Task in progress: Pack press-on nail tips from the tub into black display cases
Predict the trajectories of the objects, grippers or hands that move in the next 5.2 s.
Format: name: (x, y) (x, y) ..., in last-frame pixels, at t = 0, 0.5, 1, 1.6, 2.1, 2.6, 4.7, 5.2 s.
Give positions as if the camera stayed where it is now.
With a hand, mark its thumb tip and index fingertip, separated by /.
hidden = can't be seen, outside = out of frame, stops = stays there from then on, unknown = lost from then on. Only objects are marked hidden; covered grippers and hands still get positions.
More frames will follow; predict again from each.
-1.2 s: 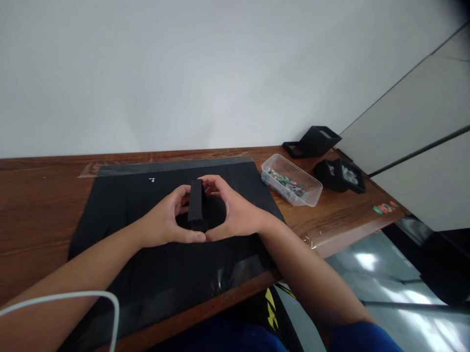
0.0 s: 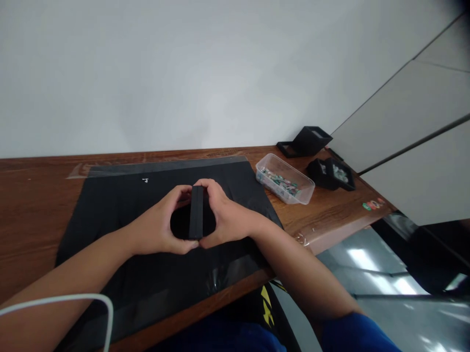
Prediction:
black hinged display case: (196, 211) (190, 194) (190, 182) (173, 179) (186, 189) (192, 192) (166, 176) (177, 190)
left hand: (196, 241)/(198, 194) (189, 211)/(182, 172) (184, 193)/(176, 164) (187, 199)/(183, 178) (192, 206)/(190, 182) (195, 214)/(185, 185) (180, 192)/(166, 173) (186, 208)/(176, 186)
right hand: (200, 243)/(192, 190) (204, 227)/(189, 188) (203, 202)/(205, 200) (187, 220)/(193, 203) (192, 216)/(204, 216) (201, 212)/(205, 206) unknown

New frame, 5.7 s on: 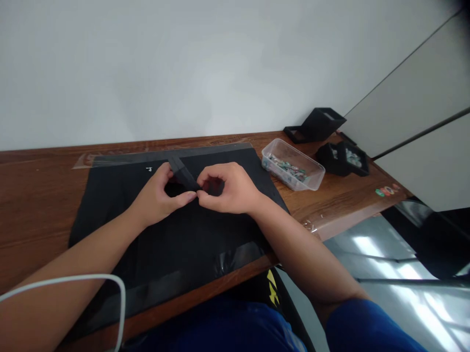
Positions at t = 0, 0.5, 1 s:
left hand: (195, 192)/(186, 178) (196, 193)/(184, 174) (194, 199)/(187, 168)
right hand: (201, 194)/(203, 192) (208, 189)/(210, 188) (217, 169)/(213, 166)

